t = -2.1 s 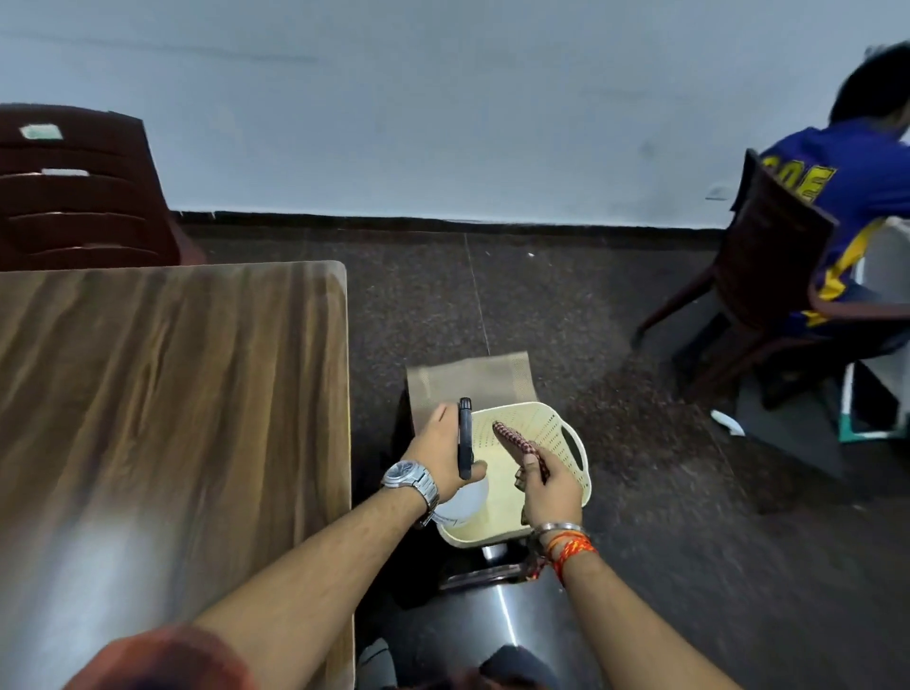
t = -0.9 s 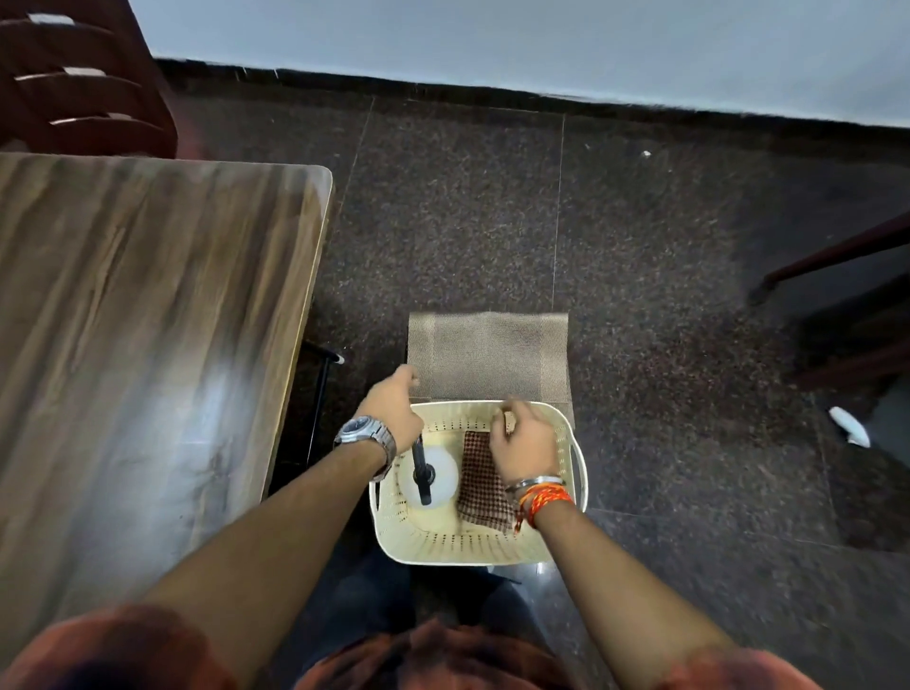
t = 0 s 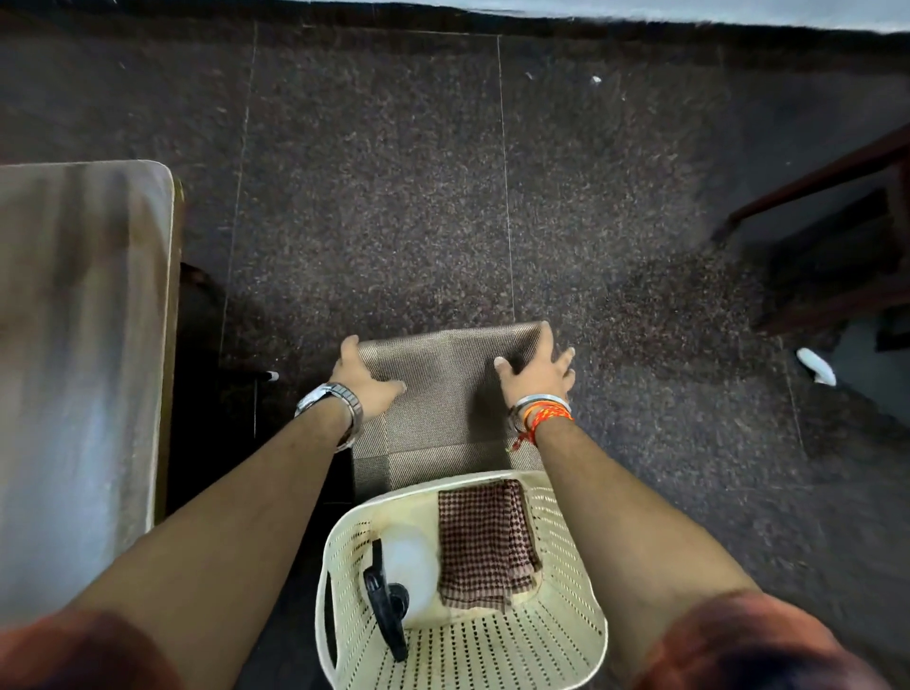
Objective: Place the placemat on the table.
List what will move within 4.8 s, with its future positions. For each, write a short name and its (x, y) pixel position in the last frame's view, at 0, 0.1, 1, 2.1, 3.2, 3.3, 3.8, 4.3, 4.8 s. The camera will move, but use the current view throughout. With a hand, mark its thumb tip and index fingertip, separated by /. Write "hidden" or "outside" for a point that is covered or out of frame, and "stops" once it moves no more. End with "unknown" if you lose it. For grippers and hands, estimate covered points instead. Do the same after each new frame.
brown woven placemat: (446, 405) (448, 403) (347, 336) outside outside outside outside outside outside
left hand: (404, 381)/(354, 334) (400, 381)/(350, 333) (305, 375)/(267, 347) unknown
right hand: (499, 361)/(545, 325) (505, 359)/(549, 326) (366, 360)/(383, 319) unknown

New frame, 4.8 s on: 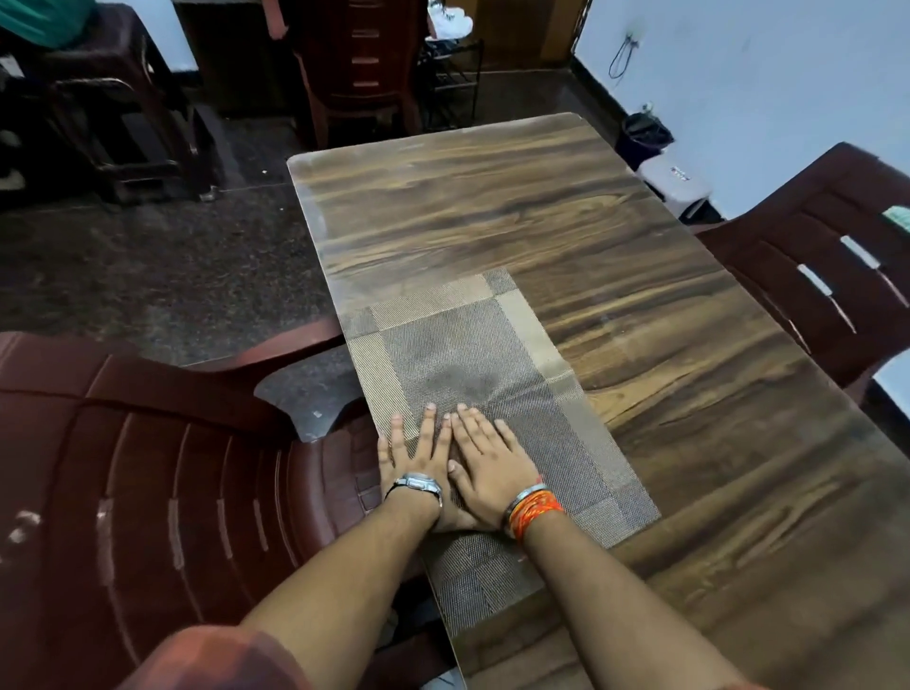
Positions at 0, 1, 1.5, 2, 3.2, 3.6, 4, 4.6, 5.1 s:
left hand: (482, 504)/(443, 412) (501, 521)/(449, 413) (669, 540)/(646, 445) outside outside outside outside outside outside
right hand: (451, 462)/(454, 413) (521, 415)/(576, 374) (695, 560)/(769, 539) outside outside outside outside outside outside

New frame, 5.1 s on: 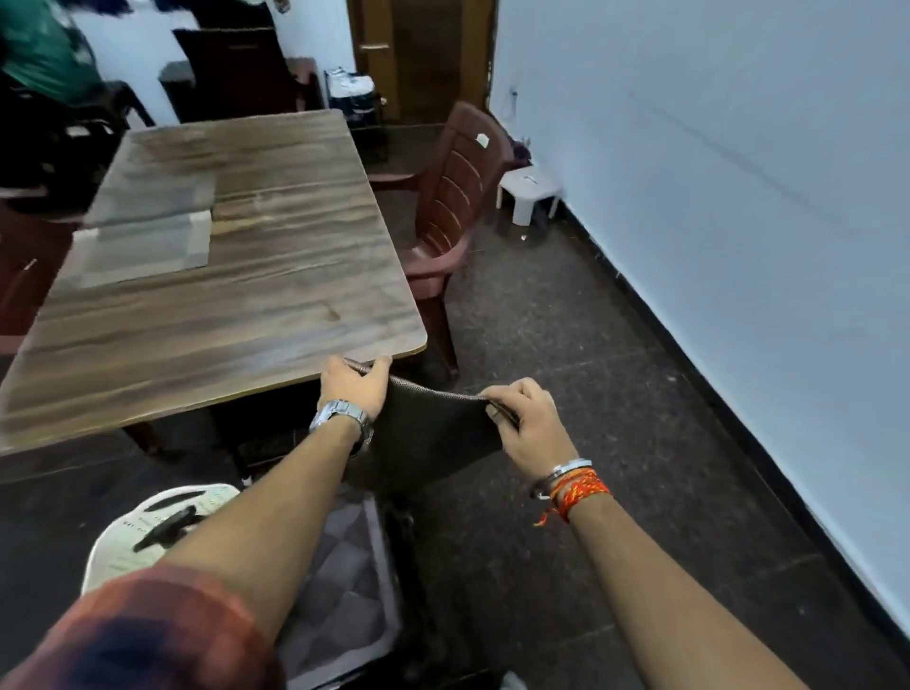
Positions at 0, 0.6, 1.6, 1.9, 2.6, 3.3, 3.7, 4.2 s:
brown woven placemat: (424, 431) (416, 311) (379, 214) (362, 202) (333, 164) (335, 214) (328, 218) (322, 214)
left hand: (385, 354)/(351, 371) (336, 249)/(324, 277) (298, 149)/(300, 178) (293, 140)/(294, 168) (269, 127)/(275, 131) (339, 180)/(310, 180) (352, 186)/(322, 186) (350, 180)/(318, 182)
right hand: (494, 410)/(478, 398) (456, 246)/(465, 249) (400, 162)/(402, 161) (385, 155)/(391, 169) (363, 125)/(357, 126) (362, 195)/(365, 185) (359, 195)/(354, 185) (355, 193)/(350, 182)

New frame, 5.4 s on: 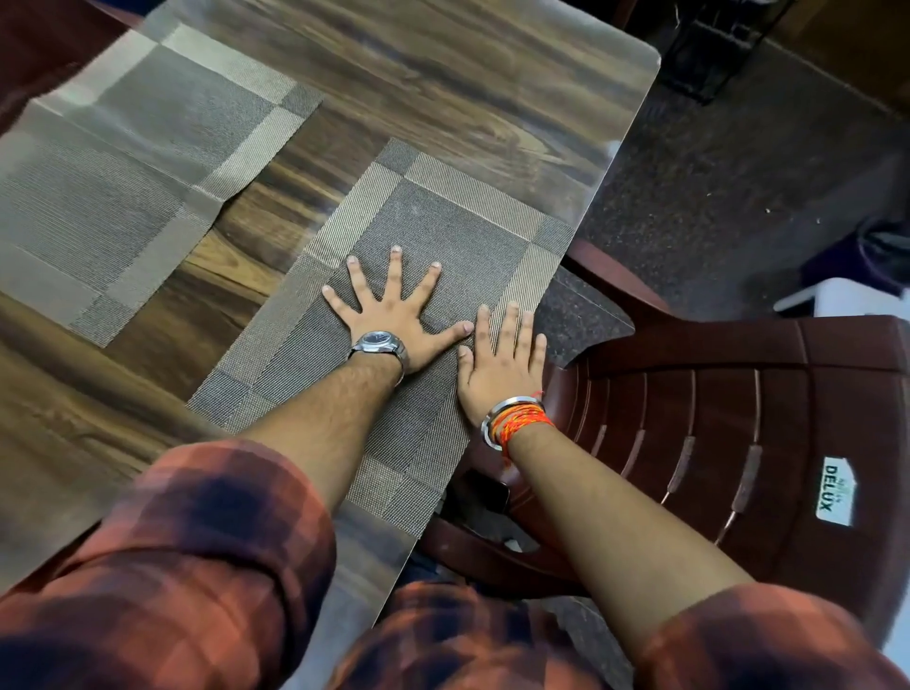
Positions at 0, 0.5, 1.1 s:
right hand: (467, 348)/(489, 309) (446, 361)/(482, 322) (447, 356)/(483, 317)

